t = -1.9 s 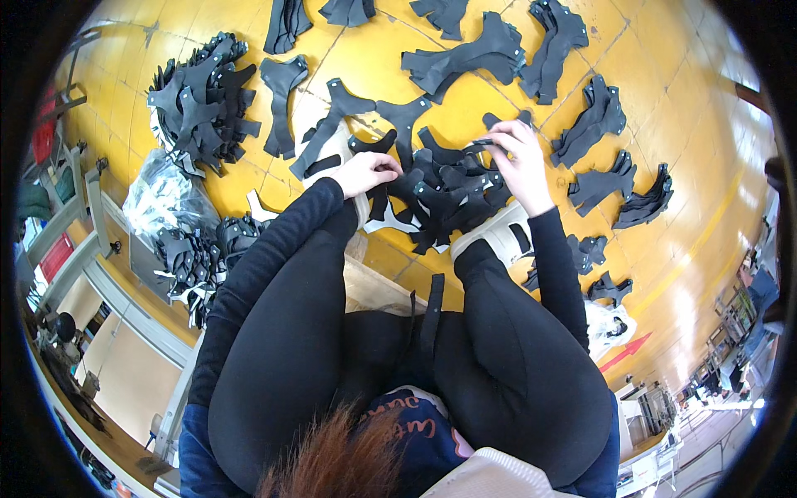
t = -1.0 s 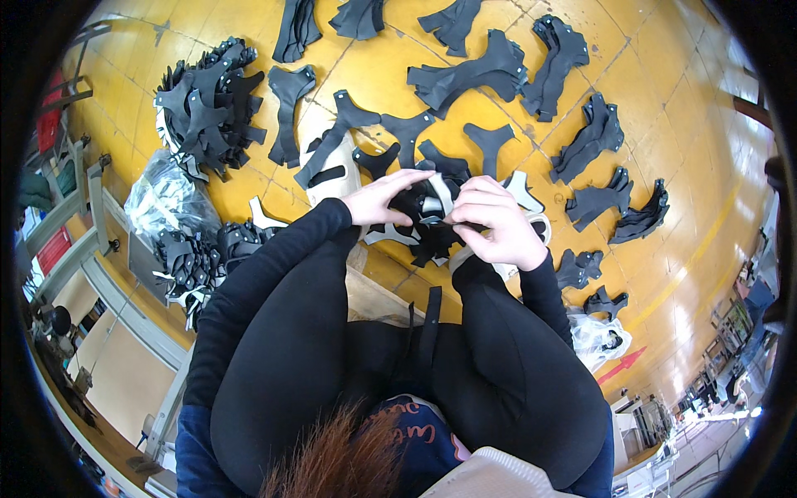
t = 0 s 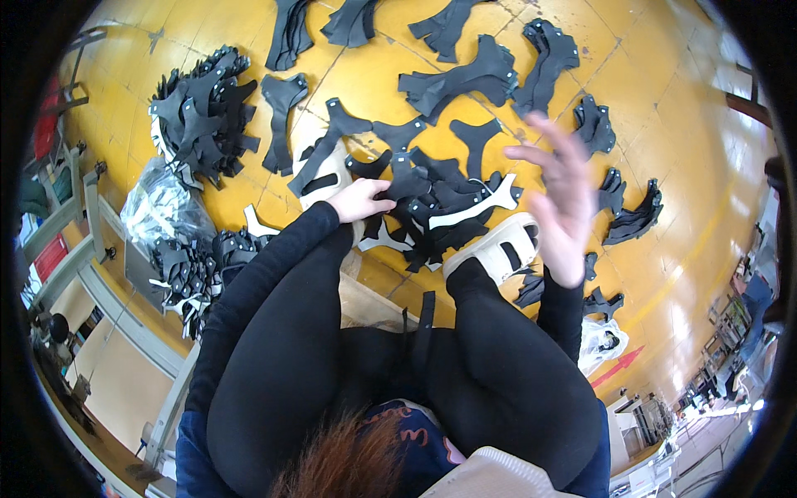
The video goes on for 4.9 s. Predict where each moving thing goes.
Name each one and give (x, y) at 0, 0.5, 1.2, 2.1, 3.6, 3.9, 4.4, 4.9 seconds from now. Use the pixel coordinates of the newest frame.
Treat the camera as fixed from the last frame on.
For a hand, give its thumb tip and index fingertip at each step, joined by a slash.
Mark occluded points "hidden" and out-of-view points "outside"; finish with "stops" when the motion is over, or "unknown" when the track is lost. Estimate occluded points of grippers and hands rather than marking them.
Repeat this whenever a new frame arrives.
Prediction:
black Y-shaped shoe upper piece: (406, 181) (400, 170) (397, 168) (401, 189) (453, 139) (371, 107) (278, 94) (271, 42)
left hand: (395, 205)/(391, 198) (389, 194)/(391, 192) (387, 193)/(388, 193) (393, 217)/(391, 208) (422, 185)/(423, 178) (366, 131)/(366, 116) (276, 101)/(280, 102) (272, 53)/(281, 41)

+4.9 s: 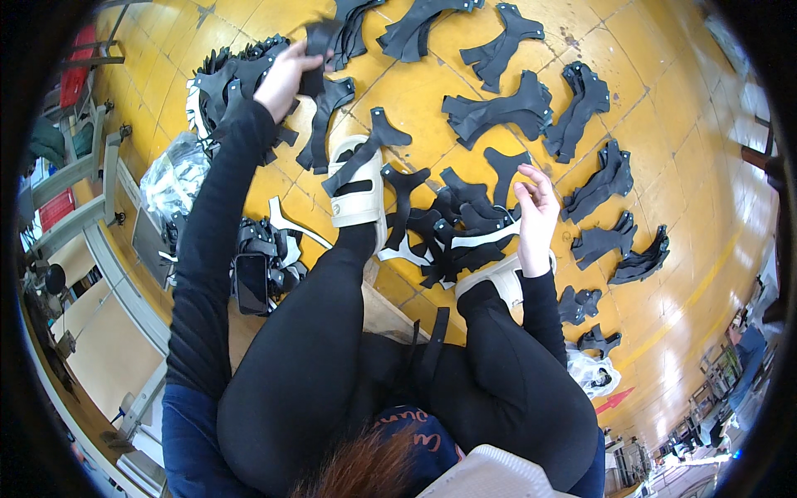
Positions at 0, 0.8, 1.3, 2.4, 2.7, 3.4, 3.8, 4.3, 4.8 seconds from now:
black Y-shaped shoe upper piece: hidden hidden hidden hidden hidden (425, 232) (420, 231) (426, 236) (446, 179)
left hand: (319, 56)/(327, 46) (315, 25)/(318, 9) (379, 119)/(391, 111) (428, 212)/(431, 179) (434, 210)/(433, 174) (419, 226)/(418, 222) (419, 240)/(427, 229) (421, 242)/(423, 238) (447, 194)/(447, 199)
right hand: (517, 186)/(521, 169) (548, 195)/(550, 182) (509, 219)/(507, 207) (535, 256)/(538, 249) (530, 248)/(530, 241) (456, 239)/(463, 211) (435, 249)/(431, 242) (447, 247)/(443, 242) (470, 233)/(469, 227)

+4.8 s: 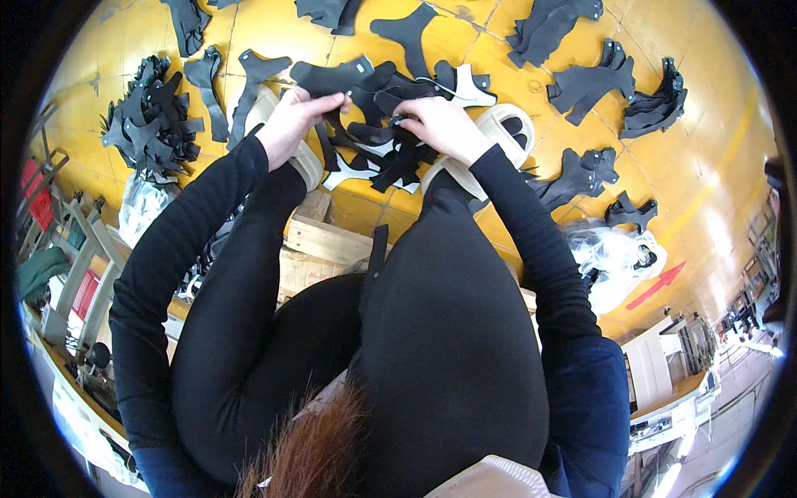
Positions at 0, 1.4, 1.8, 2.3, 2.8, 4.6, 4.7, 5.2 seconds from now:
black Y-shaped shoe upper piece: (331, 80) (306, 35) (327, 55) (324, 78) (359, 122) (425, 75) (425, 77) (397, 31)
left hand: (338, 95)/(347, 99) (327, 49)/(337, 58) (337, 65)/(351, 76) (346, 102)/(354, 108) (378, 145)/(379, 141) (383, 125)/(395, 119) (381, 132)/(392, 120) (308, 62)/(321, 54)
right hand: (403, 122)/(403, 116) (470, 46)/(468, 35) (438, 90)/(431, 86) (432, 118)/(427, 108) (375, 138)/(378, 120) (457, 67)/(452, 58) (456, 68)/(451, 59) (455, 76)/(451, 63)

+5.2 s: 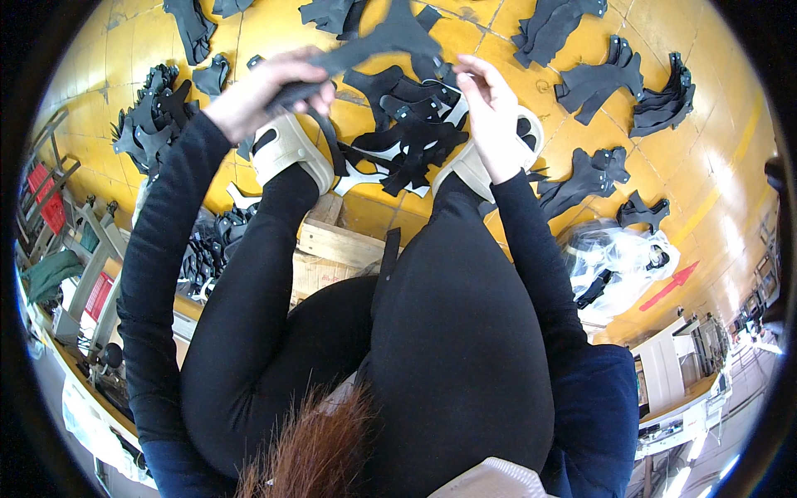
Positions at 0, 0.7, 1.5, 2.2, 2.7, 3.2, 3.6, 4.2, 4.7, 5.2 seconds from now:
black Y-shaped shoe upper piece: (396, 37) (158, 21) outside (187, 5) stops
black shoe upper piece with white backing: hidden hidden hidden hidden hidden hidden (345, 93) (353, 97) (348, 109) (353, 107)
thin cream band: hidden hidden (449, 92) (446, 87) (445, 79) (443, 67) (440, 53) hidden hidden hidden
left hand: (313, 70)/(327, 60) (123, 42)/(133, 31) (155, 54)/(152, 52) (359, 96)/(370, 87) (349, 130)/(356, 121) (408, 143)/(425, 112) (379, 126)/(377, 124) (359, 129)/(363, 122) (322, 126)/(351, 89) (360, 100)/(359, 99)
right hand: (461, 78)/(457, 66) (481, 124)/(477, 113) (480, 126)/(475, 118) (474, 125)/(472, 117) (479, 87)/(482, 69) (421, 133)/(419, 125) (474, 103)/(465, 89) (511, 266)/(512, 265) (496, 151)/(495, 146) (462, 127)/(459, 118)

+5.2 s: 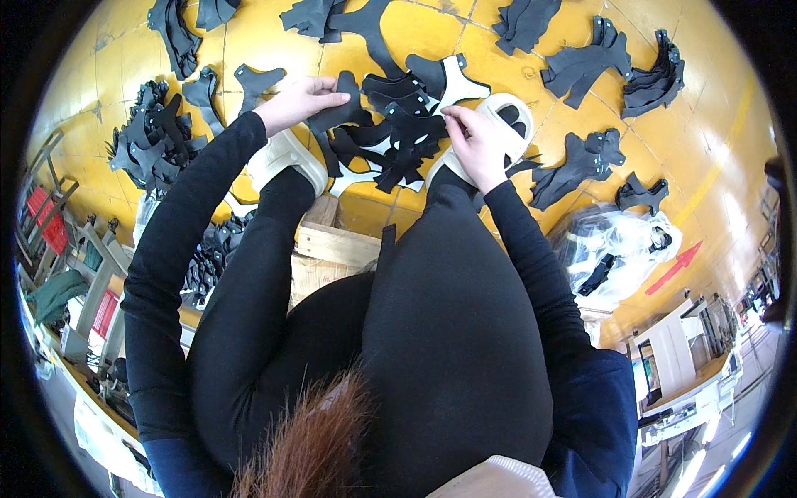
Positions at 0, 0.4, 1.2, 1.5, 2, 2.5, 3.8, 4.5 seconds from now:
black shoe upper piece with white backing: (339, 107) (376, 80) (483, 70) (558, 139) (521, 169) hidden (526, 167) (526, 167)
black Y-shaped shoe upper piece: (303, 105) (303, 105) (303, 105) (306, 114) (352, 132) (394, 109) (467, 90) (466, 89)
left hand: (346, 100)/(346, 100) (354, 93)/(361, 72) (288, 116)/(294, 81) (292, 121)/(291, 111) (342, 120)/(341, 119) (357, 118)/(380, 101) (337, 136)/(331, 130) (327, 106)/(328, 99)
right hand: (450, 119)/(447, 110) (440, 122)/(439, 100) (487, 100)/(482, 89) (551, 153)/(550, 148) (496, 183)/(494, 190) (480, 139)/(480, 130) (460, 112)/(466, 112) (458, 113)/(465, 113)

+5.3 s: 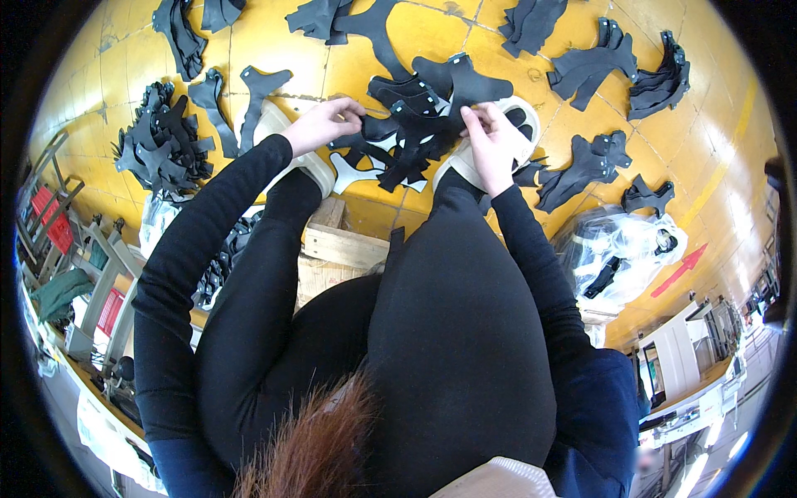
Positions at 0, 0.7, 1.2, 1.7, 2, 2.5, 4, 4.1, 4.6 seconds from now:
black Y-shaped shoe upper piece: (473, 87) (334, 85) stops
black Y-shaped shoe upper piece: hidden hidden hidden (404, 121) (401, 118) (397, 120) (386, 138) (384, 143) (386, 128)
left hand: (358, 128)/(363, 114) (334, 104)/(335, 97) (358, 111)/(361, 83) (367, 134)/(366, 129) (365, 130)/(364, 126) (363, 131)/(363, 126) (369, 137)/(370, 130) (361, 135)/(362, 129) (365, 115)/(366, 115)
right hand: (461, 110)/(462, 109) (455, 89)/(448, 84) (427, 109)/(428, 104) (451, 117)/(446, 109) (441, 113)/(441, 106) (422, 137)/(428, 125) (412, 134)/(410, 115) (419, 132)/(410, 117) (418, 118)/(398, 109)

